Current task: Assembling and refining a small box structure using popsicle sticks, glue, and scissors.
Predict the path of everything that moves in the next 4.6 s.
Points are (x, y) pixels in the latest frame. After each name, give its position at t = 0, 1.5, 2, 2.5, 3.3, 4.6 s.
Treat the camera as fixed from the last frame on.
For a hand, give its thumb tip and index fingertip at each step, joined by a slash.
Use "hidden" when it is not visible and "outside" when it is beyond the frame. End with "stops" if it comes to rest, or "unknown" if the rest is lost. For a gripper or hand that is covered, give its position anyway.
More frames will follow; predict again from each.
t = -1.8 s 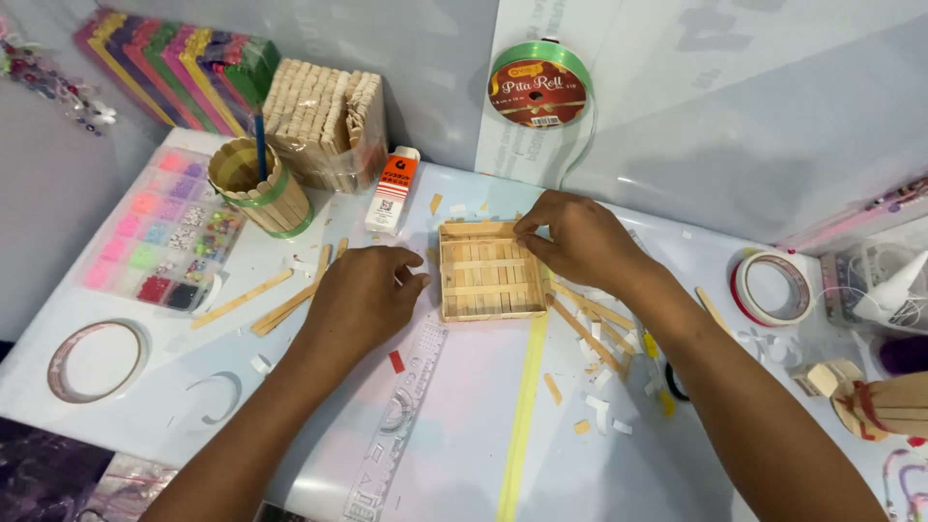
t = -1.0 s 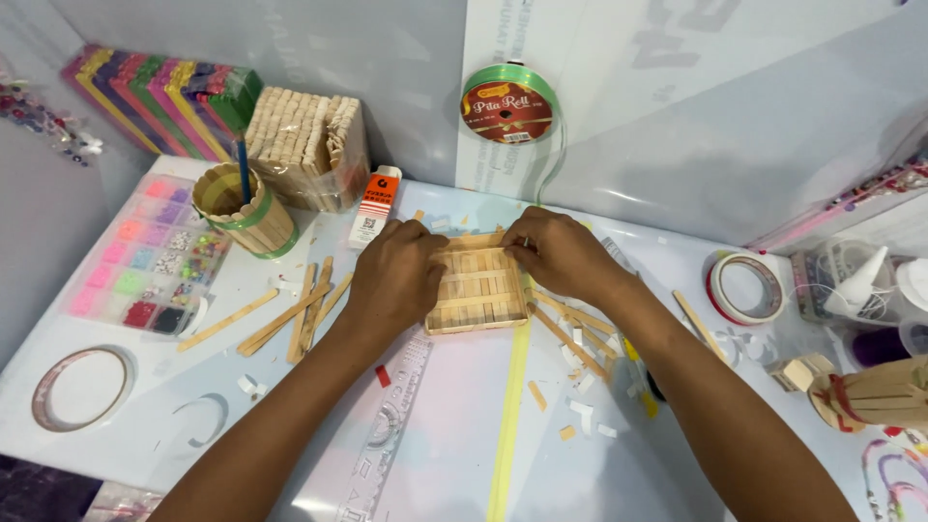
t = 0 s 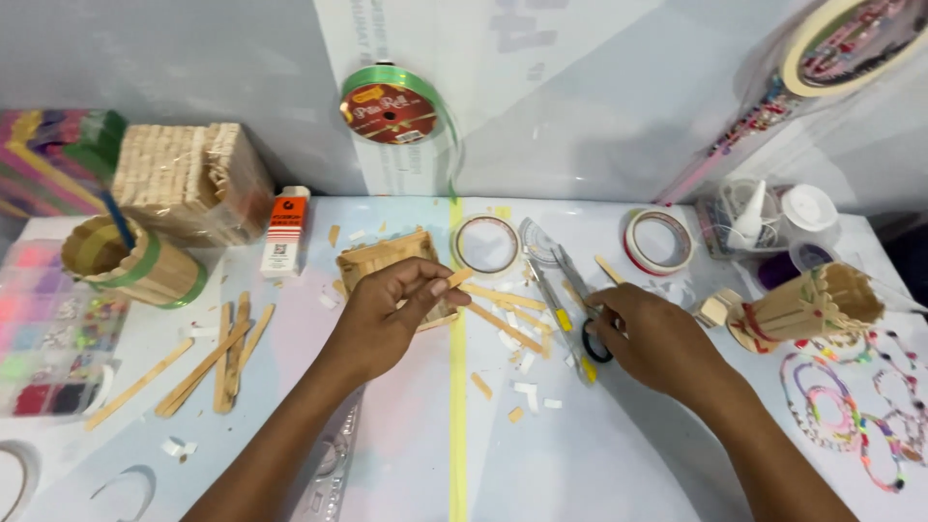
black-handled scissors: (587, 307) (516, 363) (514, 363) (514, 361) (512, 356) (604, 309)
trimmed popsicle stick: (455, 278) (471, 322) (471, 320) (471, 320) (473, 321) (437, 303)
left hand: (441, 286)/(459, 281) (471, 326)/(480, 330) (472, 325)/(481, 329) (471, 323)/(480, 330) (474, 323)/(482, 332) (428, 312)/(434, 273)
right hand: (605, 329)/(595, 305) (516, 401)/(496, 355) (516, 403)/(498, 352) (515, 402)/(498, 348) (519, 396)/(503, 344) (468, 311)/(447, 292)

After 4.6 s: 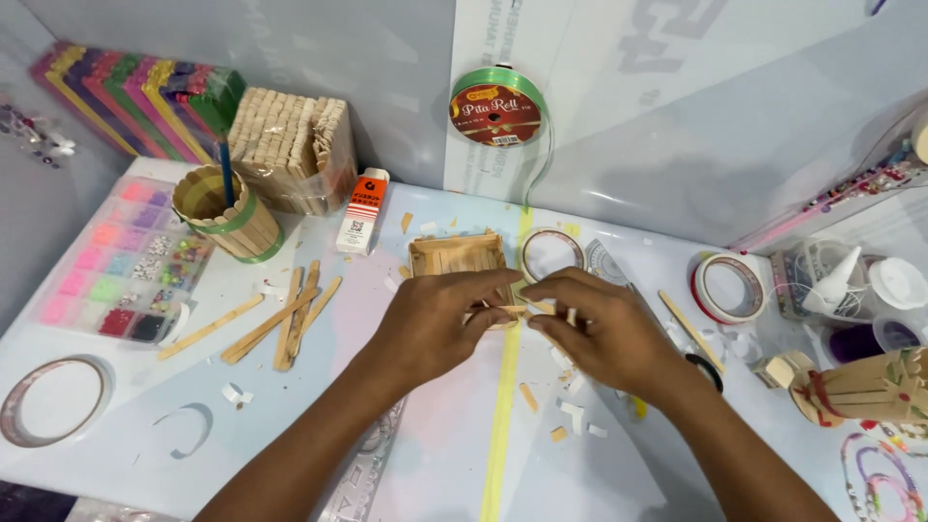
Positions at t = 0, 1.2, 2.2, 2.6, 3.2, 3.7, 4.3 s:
trimmed popsicle stick: (512, 307) (478, 266) (479, 268) stops
left hand: (502, 315)/(516, 277) (412, 286)/(438, 257) (426, 280)/(441, 278) (426, 280)/(440, 279) (430, 287)/(441, 280) (428, 284)/(441, 278) (443, 284)/(450, 281)
right hand: (540, 321)/(523, 299) (529, 280)/(517, 276) stops

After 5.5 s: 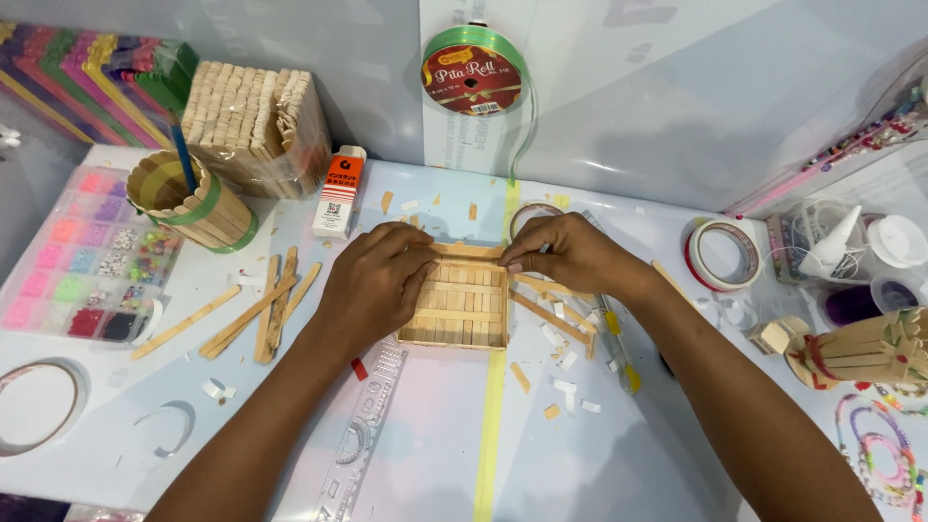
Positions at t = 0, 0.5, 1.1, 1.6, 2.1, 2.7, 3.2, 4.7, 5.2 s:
trimmed popsicle stick: (465, 251) (462, 248) (444, 267) (443, 267) (441, 268) (462, 257) (458, 256) hidden hidden
left hand: (424, 262)/(432, 258) (425, 265)/(434, 261) (408, 299)/(424, 220) (410, 299)/(424, 219) (411, 298)/(425, 219) (430, 284)/(435, 257) (403, 259)/(430, 233) (403, 297)/(408, 208) (408, 268)/(409, 263)
right hand: (507, 268)/(496, 264) (508, 258)/(498, 250) (463, 267)/(456, 263) (465, 270)/(458, 267) (468, 270)/(460, 268) (505, 249)/(495, 244) (501, 257)/(493, 251) (449, 239)/(448, 241) (511, 308)/(516, 284)

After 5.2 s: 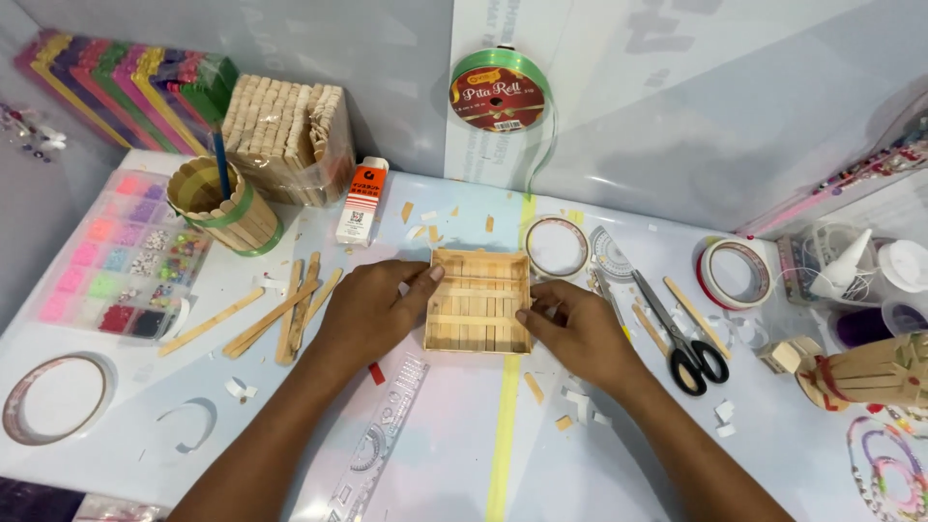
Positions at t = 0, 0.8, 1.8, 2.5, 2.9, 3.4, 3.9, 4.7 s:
square popsicle-stick box: (478, 302) (492, 279) (466, 301) (468, 294) (482, 294) (481, 287) (482, 289) (449, 270)
clear plastic ruler: (377, 444) (377, 444) (377, 444) (377, 444) (377, 444) (377, 444) (377, 444) (326, 468)
left hand: (431, 277)/(431, 272) (451, 281)/(430, 230) (447, 270)/(440, 244) (452, 289)/(437, 230) (412, 274)/(396, 207) unknown
right hand: (527, 319)/(532, 296) (536, 297)/(555, 274) (509, 315)/(524, 288) (514, 309)/(523, 283) (525, 302)/(534, 284) (529, 292)/(536, 285) (518, 294)/(541, 269) (492, 257)/(502, 242)

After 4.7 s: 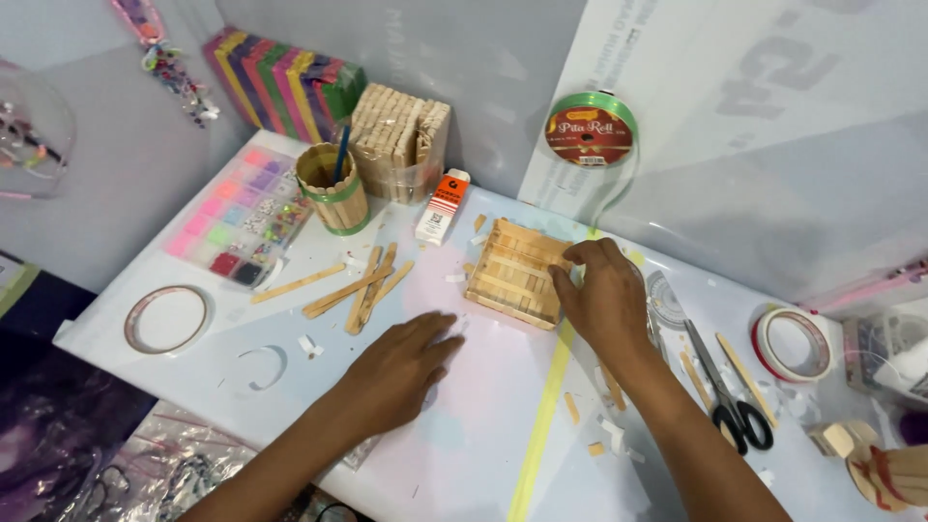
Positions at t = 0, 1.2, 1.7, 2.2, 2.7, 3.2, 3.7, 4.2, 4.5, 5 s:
trimmed popsicle stick: hidden hidden hidden hidden hidden hidden (565, 204) (543, 225) (528, 222) (505, 215)
clear plastic ruler: (380, 423) (412, 341) stops
plain popsicle stick: hidden hidden (378, 234) (421, 242) (437, 260) (409, 260) (477, 260) (514, 235) (484, 242) (484, 247)
plain popsicle stick: hidden hidden (375, 275) (385, 297) stops
left hand: (439, 366)/(460, 340) (376, 257)/(373, 248) (390, 229)/(395, 214) (409, 202)/(411, 190) (435, 216)/(436, 203) (412, 223)/(417, 207) (460, 223)/(457, 207) (516, 213)/(518, 192) (495, 269)/(483, 243) (484, 270)/(480, 244)
right hand: (559, 271)/(570, 259) (548, 254)/(542, 255) (540, 251)/(537, 249) (541, 250)/(530, 245) (542, 251)/(532, 242) (546, 248)/(537, 243) (563, 218)/(558, 213) (517, 237)/(524, 244) (510, 223)/(513, 231) (495, 219)/(500, 231)

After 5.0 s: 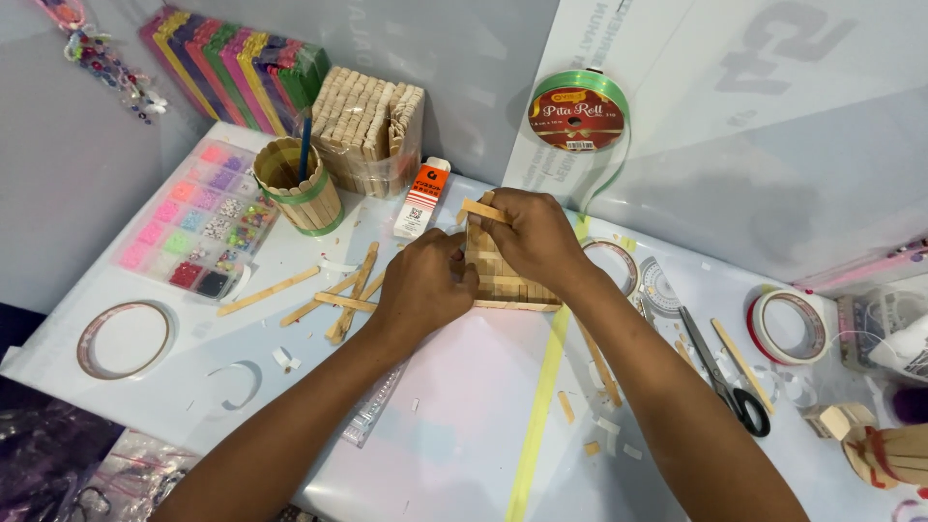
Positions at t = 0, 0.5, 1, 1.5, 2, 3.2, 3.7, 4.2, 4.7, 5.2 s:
square popsicle-stick box: (510, 271) (509, 274) (515, 266) (522, 268) (530, 259) (537, 262) (533, 261) (526, 258) (516, 272) (516, 272)
trimmed popsicle stick: (487, 212) (480, 218) (503, 209) (517, 214) (590, 224) (579, 234) (574, 236) (577, 224) (599, 234) (533, 257)
plain popsicle stick: (467, 246) (468, 248) (480, 238) (483, 238) (591, 215) (579, 254) (574, 257) (573, 239) (637, 230) (581, 241)
left hand: (468, 272)/(463, 242) (468, 267)/(462, 242) (469, 265)/(464, 244) (471, 266)/(467, 246) (557, 321)/(548, 275) (572, 336)/(550, 276) (573, 337)/(551, 277) (571, 340)/(551, 277) (394, 279)/(393, 267) (358, 289)/(366, 279)
right hand: (477, 216)/(483, 229) (477, 224)/(480, 229) (499, 217)/(499, 220) (519, 220)/(521, 220) (587, 234)/(594, 228) (596, 243)/(592, 236) (587, 247)/(584, 240) (564, 232)/(572, 232) (587, 237)/(595, 233) (528, 260)/(531, 247)

